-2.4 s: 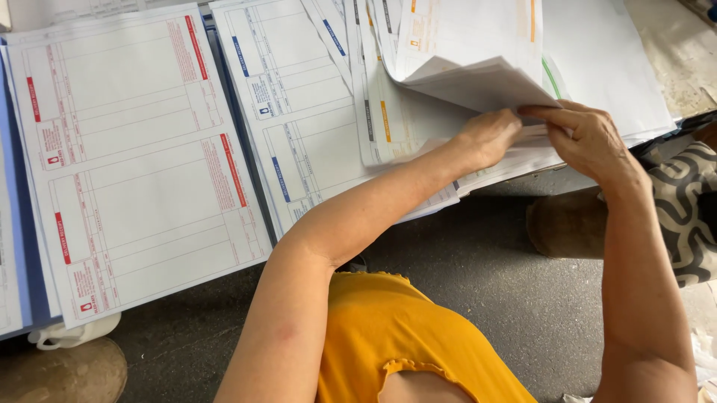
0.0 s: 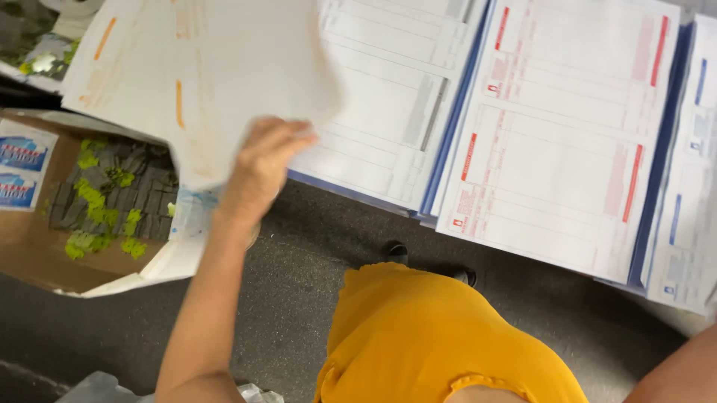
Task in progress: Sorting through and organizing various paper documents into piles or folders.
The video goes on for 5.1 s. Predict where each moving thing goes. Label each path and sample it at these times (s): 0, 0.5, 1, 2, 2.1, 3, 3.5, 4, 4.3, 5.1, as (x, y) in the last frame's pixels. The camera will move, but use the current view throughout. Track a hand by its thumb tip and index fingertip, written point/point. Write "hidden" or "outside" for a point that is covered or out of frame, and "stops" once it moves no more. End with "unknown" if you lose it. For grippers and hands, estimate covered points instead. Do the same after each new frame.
set of printed forms with orange-marked top sheet: (247, 73) (324, 81) (449, 91) (567, 144) (585, 136) (592, 152) (628, 117) (690, 208) hidden hidden
left hand: (290, 141)/(312, 138) (342, 180)/(343, 179) (480, 193)/(507, 186) (528, 214)/(519, 194) (539, 214)/(528, 180) (595, 264)/(589, 258) (575, 202)/(570, 186) outside outside outside

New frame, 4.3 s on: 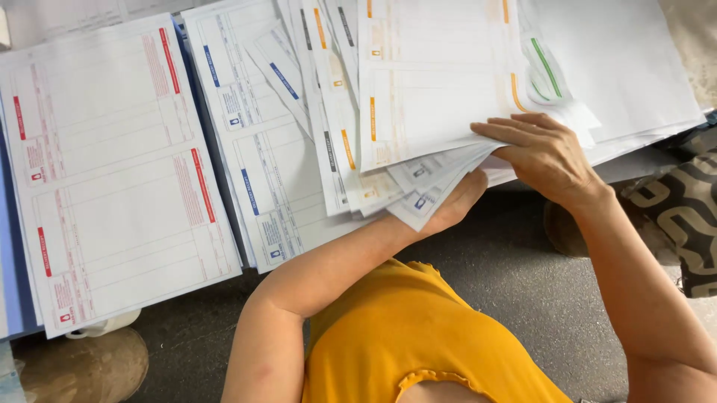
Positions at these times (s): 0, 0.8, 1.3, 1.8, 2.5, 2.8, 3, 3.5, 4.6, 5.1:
bundle of printed forms with orange-marked top sheet: (448, 90) (429, 78) (464, 60) (422, 67) (363, 78) (364, 77) (360, 84) (348, 72) (607, 64) hidden
left hand: (462, 181)/(466, 167) (481, 158)/(470, 149) (425, 54)/(427, 44) (187, 100)/(120, 74) (141, 91)/(129, 68) (138, 106)/(49, 57) (171, 130)/(30, 84) (197, 104)/(166, 82) (334, 226)/(330, 208) (345, 234)/(338, 219)
right hand: (500, 152)/(493, 152) (526, 100)/(508, 94) (478, 67)/(485, 46) unknown

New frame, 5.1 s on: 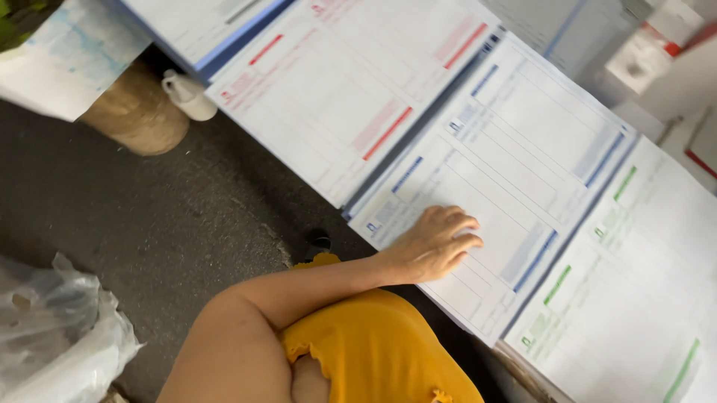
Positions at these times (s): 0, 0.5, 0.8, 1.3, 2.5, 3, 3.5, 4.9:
bundle of printed forms with orange-marked top sheet: hidden hidden hidden outside outside outside outside (353, 116)
left hand: (463, 254)/(476, 242) (381, 201)/(391, 198) (222, 119)/(233, 112) (76, 90)/(89, 81) outside outside outside outside

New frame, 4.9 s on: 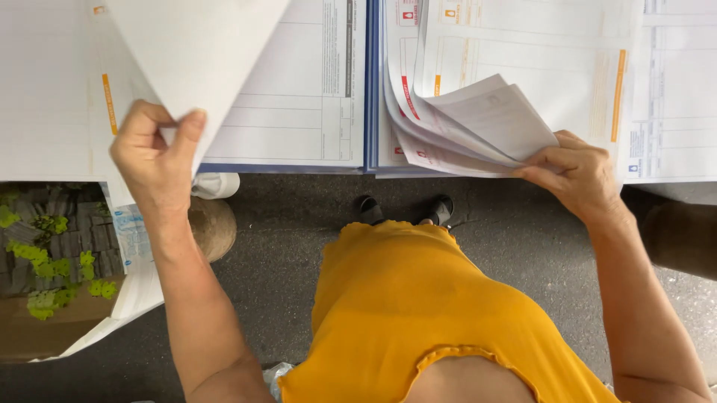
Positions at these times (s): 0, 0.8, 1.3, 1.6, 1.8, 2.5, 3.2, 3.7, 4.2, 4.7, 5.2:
bundle of printed forms with orange-marked top sheet: (515, 78) outside outside outside (679, 56) outside outside outside outside outside outside
set of printed forms with orange-marked top sheet: (185, 62) (439, 67) (428, 15) (416, 12) (401, 8) (527, 56) (537, 28) (548, 31) (546, 45) outside (512, 72)
left hand: (206, 117)/(195, 125) (502, 194)/(521, 163) (393, 156)/(403, 151) unknown
right hand: (518, 172)/(534, 164) outside (662, 199)/(663, 191) (638, 215)/(629, 203) (637, 198)/(635, 192) outside outside outside outside outside outside

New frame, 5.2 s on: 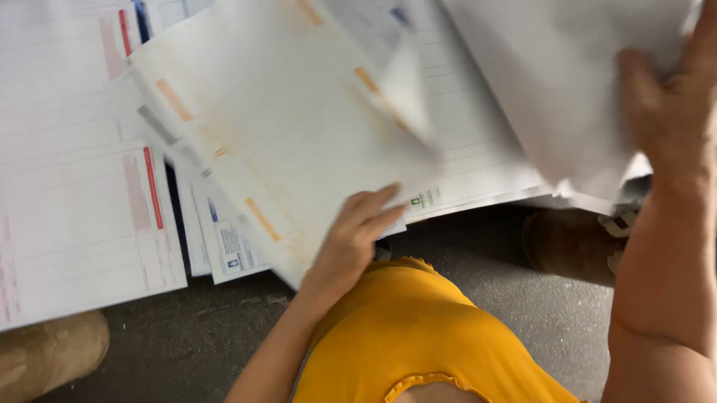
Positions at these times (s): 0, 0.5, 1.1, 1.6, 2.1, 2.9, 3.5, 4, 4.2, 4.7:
bundle of printed forms with orange-marked top sheet: (566, 84) (431, 86) (433, 79) (404, 64) outside (501, 29) (606, 90) hidden hidden hidden
left hand: (370, 224)/(400, 206) (466, 242)/(459, 236) (453, 198)/(449, 195) (441, 82)/(432, 87) outside outside (338, 194)/(327, 168) (250, 224)/(246, 207) (94, 268)/(77, 244) outside
right hand: (625, 79)/(708, 8) (458, 199)/(412, 194) (489, 130)/(462, 125) (493, 117)/(487, 74) (697, 51)/outside (646, 30)/outside (644, 158)/(682, 151) (517, 55)/(515, 39) (375, 65)/(365, 60) (130, 209)/(128, 200)

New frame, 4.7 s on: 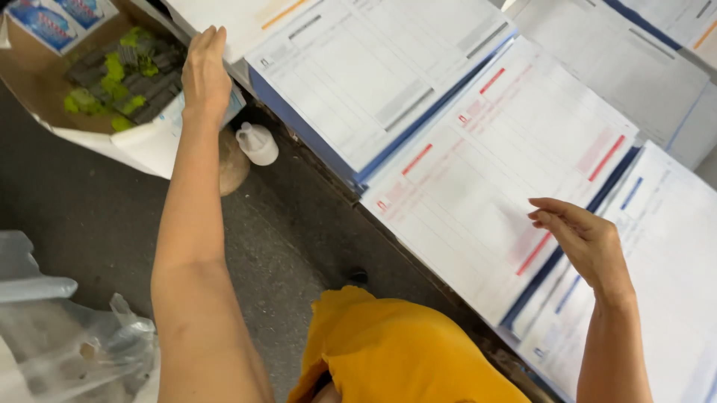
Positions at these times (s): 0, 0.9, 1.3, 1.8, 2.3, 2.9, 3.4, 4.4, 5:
bundle of printed forms with orange-marked top sheet: (247, 17) (246, 8) (376, 55) (392, 51) (394, 53) (556, 112) (527, 176) (586, 225) (692, 361)
set of printed forms with orange-marked top sheet: hidden hidden hidden (237, 8) (256, 18) (254, 4) (376, 63) (403, 91) (533, 208)
left hand: (210, 55)/(217, 24) outside (335, 111)/(346, 113) (202, 33)/(205, 31) (204, 30)/(194, 26) (287, 51)/(320, 46) (342, 147)/(355, 148) (398, 154)/(426, 147) (486, 301)/(487, 293)
right hand: (543, 216)/(536, 204) (431, 131)/(421, 119) (372, 135)/(337, 83) (343, 144)/(350, 139) (347, 135)/(360, 137) (509, 193)/(488, 172) (468, 287)/(469, 274) (643, 289)/(629, 270) outside

